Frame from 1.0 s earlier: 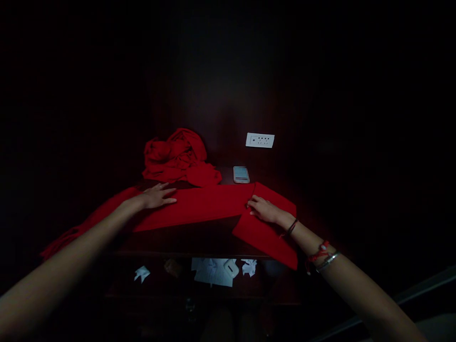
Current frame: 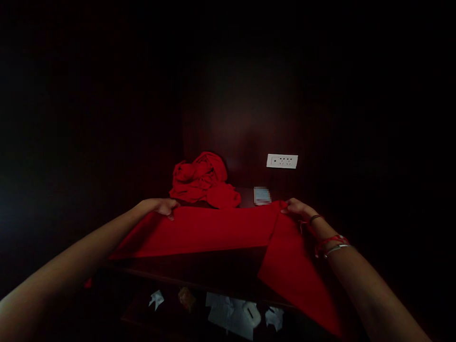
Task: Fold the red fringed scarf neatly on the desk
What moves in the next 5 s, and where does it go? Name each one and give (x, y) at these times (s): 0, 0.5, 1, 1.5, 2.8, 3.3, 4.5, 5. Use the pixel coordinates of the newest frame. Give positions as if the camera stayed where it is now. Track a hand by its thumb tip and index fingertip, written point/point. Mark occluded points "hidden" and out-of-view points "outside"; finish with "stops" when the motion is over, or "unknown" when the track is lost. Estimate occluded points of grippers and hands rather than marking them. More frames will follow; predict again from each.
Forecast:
red fringed scarf: (217, 229) (225, 228) (229, 208) (245, 212) (262, 225) stops
right hand: (283, 212)/(284, 212) (290, 208)/(290, 208) (292, 198)/(293, 197) (250, 220)/(246, 210) (236, 241)/(228, 231) stops

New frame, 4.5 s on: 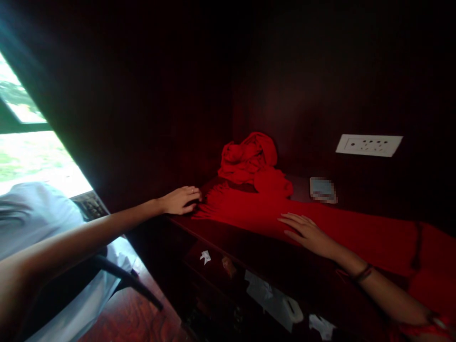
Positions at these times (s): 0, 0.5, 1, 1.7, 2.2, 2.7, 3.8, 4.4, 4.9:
red fringed scarf: (329, 227) (329, 226) (328, 226) (327, 226) (326, 227) (325, 226) (317, 224) (304, 224) (305, 219)
left hand: (195, 208)/(201, 207) (198, 198)/(197, 200) (213, 193)/(217, 192) (210, 186)/(213, 187) (207, 194)/(210, 193) (205, 198)/(209, 197) (229, 200)/(231, 191) (270, 218)/(273, 208) (298, 233)/(321, 238)
right hand: (285, 232)/(277, 220) (285, 232)/(277, 220) (285, 232)/(278, 220) (285, 231)/(278, 220) (285, 231)/(278, 220) (285, 231)/(278, 220) (284, 231)/(276, 219) (414, 312)/(422, 305) (409, 296)/(418, 301)

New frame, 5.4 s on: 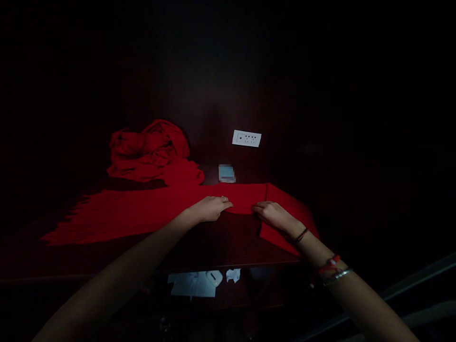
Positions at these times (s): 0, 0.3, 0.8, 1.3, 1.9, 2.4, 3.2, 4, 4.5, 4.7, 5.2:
left hand: (220, 211)/(233, 208) (215, 209)/(231, 206) (222, 212)/(229, 208) (218, 216)/(217, 215) (209, 213)/(215, 212) (171, 218)/(191, 213) (128, 223)/(148, 220) (126, 221)/(140, 218) (110, 230)/(126, 227) (91, 232)/(112, 230) (172, 223)/(180, 214)
right hand: (257, 213)/(252, 212) (253, 212)/(249, 209) (255, 211)/(252, 210) (251, 216)/(246, 210) (244, 215)/(239, 213) (230, 221)/(222, 218) (199, 226)/(195, 219) (182, 224)/(175, 213) (185, 224)/(182, 224) (183, 226)/(181, 226) (257, 219)/(259, 216)

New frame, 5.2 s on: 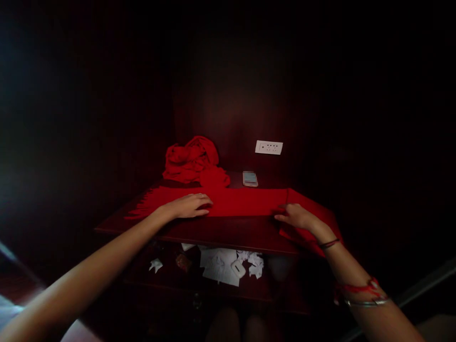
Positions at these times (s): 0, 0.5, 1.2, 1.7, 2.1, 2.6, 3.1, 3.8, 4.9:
left hand: (208, 211)/(213, 207) (260, 208)/(260, 200) (248, 205)/(250, 199) unknown
right hand: (276, 216)/(277, 214) (293, 221)/(291, 225) (280, 205)/(287, 199) unknown

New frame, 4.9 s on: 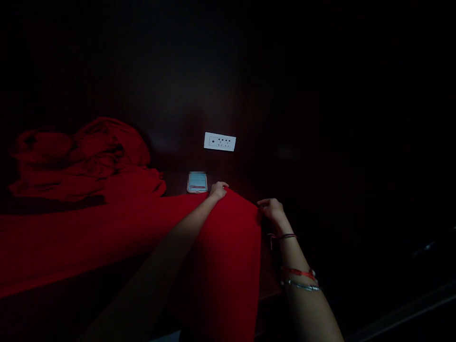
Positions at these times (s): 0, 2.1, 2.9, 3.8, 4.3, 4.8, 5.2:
red fringed scarf: (175, 226) (169, 222) (167, 224) (163, 225) (160, 224) (151, 225) (159, 198)
right hand: (263, 209)/(256, 205) (249, 205)/(247, 206) (237, 202)/(239, 200) (209, 218)/(210, 201) (204, 223)/(203, 208) (231, 192)/(232, 191) (233, 178)/(236, 176)

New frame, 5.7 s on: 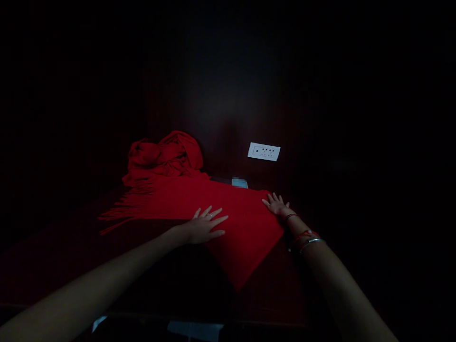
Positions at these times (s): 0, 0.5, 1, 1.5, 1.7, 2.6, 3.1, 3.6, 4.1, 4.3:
left hand: (226, 232)/(229, 215) (209, 211)/(211, 197) (170, 199)/(160, 188) (205, 207)/(208, 202) (211, 228)/(211, 222) (215, 233)/(213, 227) (217, 234)/(220, 238) (226, 253)/(236, 257) (226, 254)/(232, 257) (226, 254)/(231, 256)
right hand: (263, 199)/(268, 193) (256, 207)/(259, 198) (217, 230)/(212, 215) (228, 223)/(227, 225) (227, 225)/(223, 219) (237, 224)/(233, 229) (254, 235)/(249, 235) (260, 244)/(254, 244) (259, 243)/(253, 243) (257, 240)/(253, 240)

